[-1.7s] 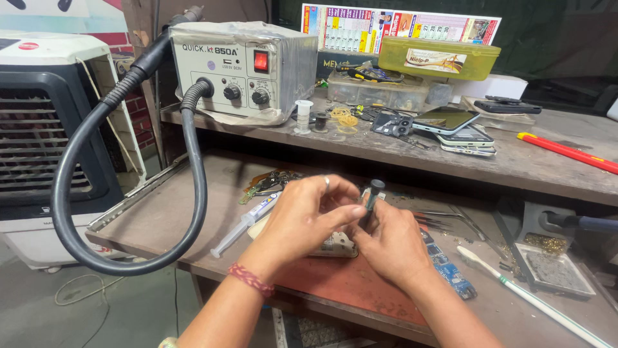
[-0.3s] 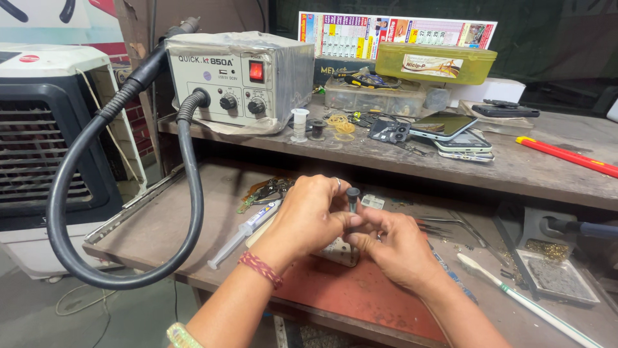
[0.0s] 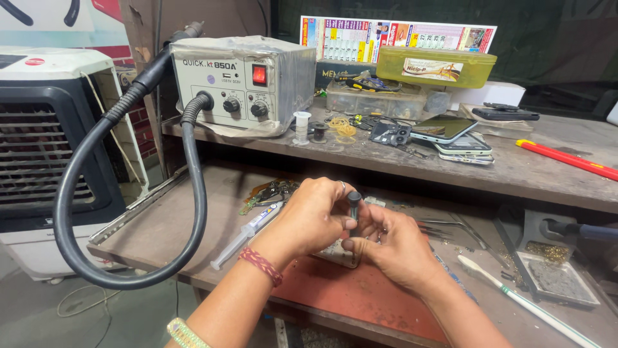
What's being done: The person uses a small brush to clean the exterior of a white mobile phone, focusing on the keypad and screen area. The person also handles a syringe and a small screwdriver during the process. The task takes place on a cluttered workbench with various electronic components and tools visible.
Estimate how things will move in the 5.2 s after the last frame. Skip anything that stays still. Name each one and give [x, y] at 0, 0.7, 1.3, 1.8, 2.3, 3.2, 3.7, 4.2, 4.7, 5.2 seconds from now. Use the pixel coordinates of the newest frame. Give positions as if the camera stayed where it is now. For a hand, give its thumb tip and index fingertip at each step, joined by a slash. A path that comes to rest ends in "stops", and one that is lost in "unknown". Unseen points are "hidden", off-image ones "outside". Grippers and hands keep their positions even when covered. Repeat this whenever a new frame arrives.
small dark precision screwdriver: [352, 217] [366, 219] [377, 222] [352, 215] [359, 215] [359, 213] [365, 212] [360, 216] stops
left hand: [351, 223]/[357, 209] [373, 228]/[366, 206] [371, 225]/[393, 199] [367, 229]/[354, 192] [363, 225]/[367, 192] [362, 218]/[354, 192] [374, 226]/[361, 197] [356, 224]/[365, 191] [362, 226]/[369, 190] [359, 224]/[360, 180]
right hand: [346, 246]/[348, 229] [355, 242]/[370, 238] [368, 244]/[369, 235] [356, 241]/[357, 208] [346, 247]/[361, 232] [357, 244]/[356, 229] [362, 244]/[369, 228] [355, 245]/[359, 238] [345, 246]/[360, 235] [355, 248]/[358, 240]

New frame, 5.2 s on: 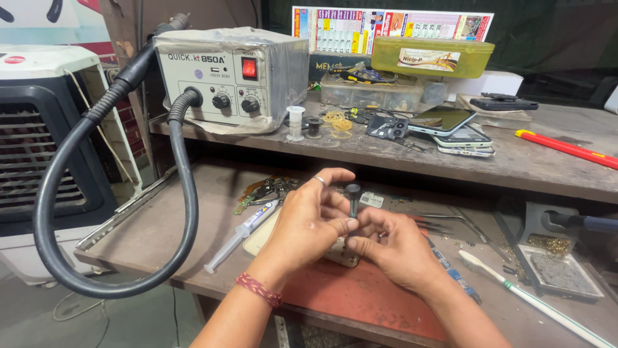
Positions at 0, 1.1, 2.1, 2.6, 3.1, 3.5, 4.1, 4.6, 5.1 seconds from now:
small dark precision screwdriver: [352, 214] [356, 219] [386, 223] [380, 227] [373, 227] [367, 225] [356, 213] [361, 212] [365, 210]
white mobile phone body: [337, 253] [330, 249] [330, 245] [328, 246] [327, 246] [326, 246] [326, 248] [332, 254] [333, 255]
left hand: [354, 221]/[354, 176] [340, 253]/[343, 206] [330, 265]/[338, 231] [332, 268]/[333, 235] [332, 269]/[334, 233] [333, 268]/[333, 235] [336, 254]/[335, 219] [368, 212]/[355, 203] [378, 214]/[357, 203]
right hand: [350, 246]/[353, 238] [348, 244]/[355, 242] [357, 237]/[360, 231] [350, 240]/[362, 242] [346, 241]/[359, 245] [341, 242]/[361, 250] [337, 230]/[348, 233] [352, 238]/[347, 239] [363, 241]/[349, 231]

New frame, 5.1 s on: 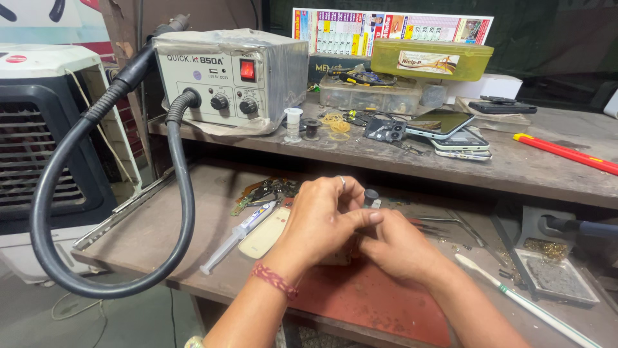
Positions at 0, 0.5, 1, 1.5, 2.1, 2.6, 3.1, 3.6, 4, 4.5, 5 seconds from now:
small dark precision screwdriver: [365, 213] [365, 217] [356, 214] [358, 215] [366, 219] [366, 224] [375, 217] [371, 216] [366, 223] [363, 227] [361, 227]
left hand: [378, 217]/[357, 206] [362, 215]/[365, 207] [364, 219]/[356, 213] [350, 221]/[363, 204] [363, 222]/[365, 198] [347, 229]/[350, 199] [330, 261]/[333, 233] [331, 266]/[330, 237] [330, 267]/[330, 238] [328, 266]/[334, 239] [329, 267]/[335, 239]
right hand: [363, 244]/[349, 233] [359, 237]/[352, 229] [351, 236]/[350, 228] [352, 240]/[346, 225] [346, 245]/[343, 236] [350, 243]/[346, 237] [358, 233]/[354, 227] [357, 230]/[356, 220] [353, 236]/[350, 230] [349, 241]/[349, 234] [345, 243]/[346, 234]

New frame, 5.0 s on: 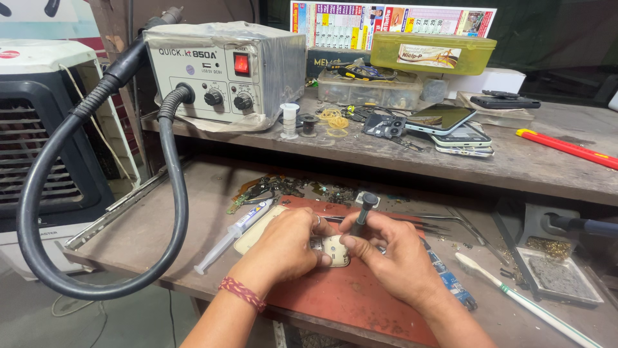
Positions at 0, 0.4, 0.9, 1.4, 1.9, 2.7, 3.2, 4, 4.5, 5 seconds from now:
small dark precision screwdriver: [358, 224] [360, 225] [354, 221] [351, 217] [352, 212] [358, 212] [353, 214] [347, 212] [355, 217] [351, 211]
white mobile phone body: [323, 249] [323, 250] [324, 250] [322, 251] [329, 257] stops
left hand: [326, 265]/[333, 236] [326, 264]/[332, 236] [325, 262]/[327, 238] [347, 206]/[343, 204] [359, 214]/[343, 208] [361, 215]/[351, 200] [359, 226]/[342, 219] [359, 224]/[336, 219] [348, 225]/[355, 212] [362, 218]/[353, 200]
right hand: [343, 241]/[344, 231] [343, 241]/[343, 231] [342, 238]/[345, 233] [340, 239]/[341, 227] [344, 238]/[343, 223] [346, 237]/[347, 223] [346, 237]/[355, 236] [347, 243]/[344, 235] stops

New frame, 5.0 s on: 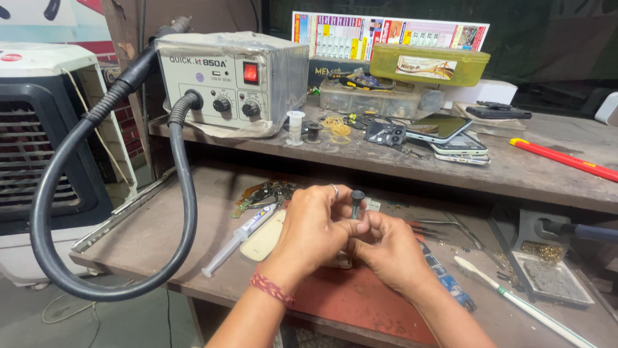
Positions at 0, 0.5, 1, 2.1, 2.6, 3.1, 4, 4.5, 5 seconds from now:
small dark precision screwdriver: [353, 216] [352, 216] [354, 219] [350, 220] [359, 220] [377, 221] [368, 238] [362, 243] [357, 236]
white mobile phone body: [335, 259] [335, 257] [337, 259] [328, 252] stops
left hand: [365, 221]/[356, 204] [353, 224]/[361, 202] [369, 224]/[356, 194] [328, 264]/[332, 235] [334, 272]/[333, 233] [330, 273]/[331, 238] [331, 274]/[334, 237] [330, 274]/[335, 232] [331, 275]/[334, 241]
right hand: [341, 241]/[344, 236] [349, 240]/[342, 227] [346, 242]/[358, 238] [337, 239]/[347, 241] [339, 237]/[349, 233] [363, 234]/[359, 231] [357, 256]/[351, 249] [358, 263]/[346, 247] [350, 254]/[350, 248]

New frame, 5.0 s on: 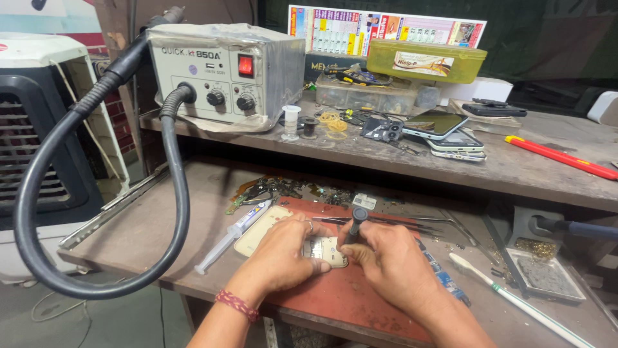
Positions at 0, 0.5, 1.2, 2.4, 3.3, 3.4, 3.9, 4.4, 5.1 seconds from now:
small dark precision screwdriver: [352, 232] [344, 229] [341, 227] [360, 226] [356, 234] [356, 234] [354, 223] [358, 222] [355, 215]
left hand: [326, 271]/[329, 237] [327, 266]/[328, 234] [327, 267]/[316, 245] [326, 270]/[329, 235] [327, 271]/[330, 231] [327, 271]/[330, 232] [328, 271]/[330, 238] [326, 272]/[328, 239] [334, 263]/[332, 225]
right hand: [345, 250]/[346, 244] [330, 242]/[354, 241] [322, 238]/[350, 248] [352, 240]/[348, 233] [353, 253]/[342, 243] [350, 253]/[342, 241] [346, 241]/[351, 231] [344, 237]/[353, 229] [341, 228]/[358, 234]

